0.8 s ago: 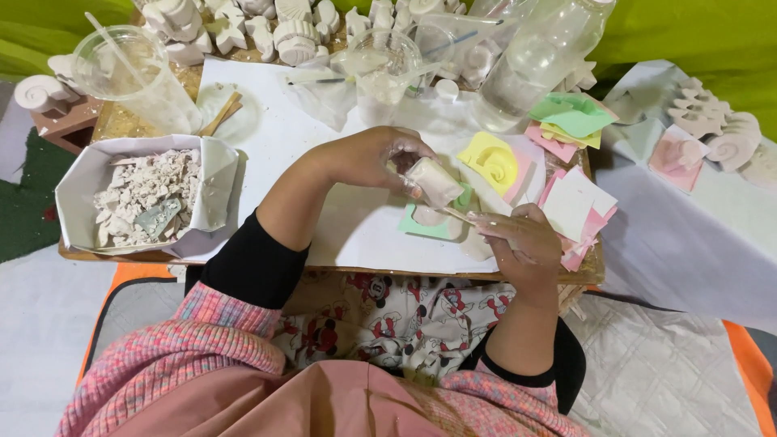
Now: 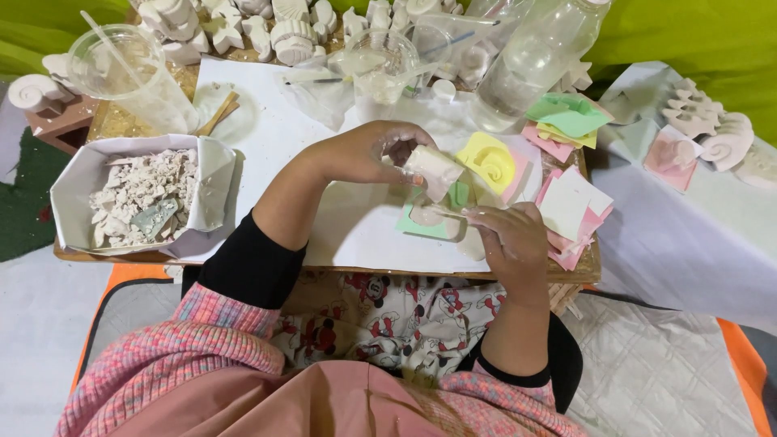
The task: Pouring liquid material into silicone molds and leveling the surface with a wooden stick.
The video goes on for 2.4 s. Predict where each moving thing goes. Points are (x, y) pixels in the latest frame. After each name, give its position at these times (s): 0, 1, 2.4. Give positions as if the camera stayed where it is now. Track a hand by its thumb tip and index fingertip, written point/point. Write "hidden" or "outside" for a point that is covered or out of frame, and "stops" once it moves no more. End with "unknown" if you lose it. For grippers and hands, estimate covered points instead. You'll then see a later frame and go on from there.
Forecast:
plaster-coated wooden stick: (455, 214) (480, 211) (468, 218)
left hand: (419, 182)/(430, 157) (404, 183)/(424, 153) (414, 185)/(429, 158)
right hand: (473, 212)/(467, 218) (515, 217)/(512, 220) (491, 215)/(478, 226)

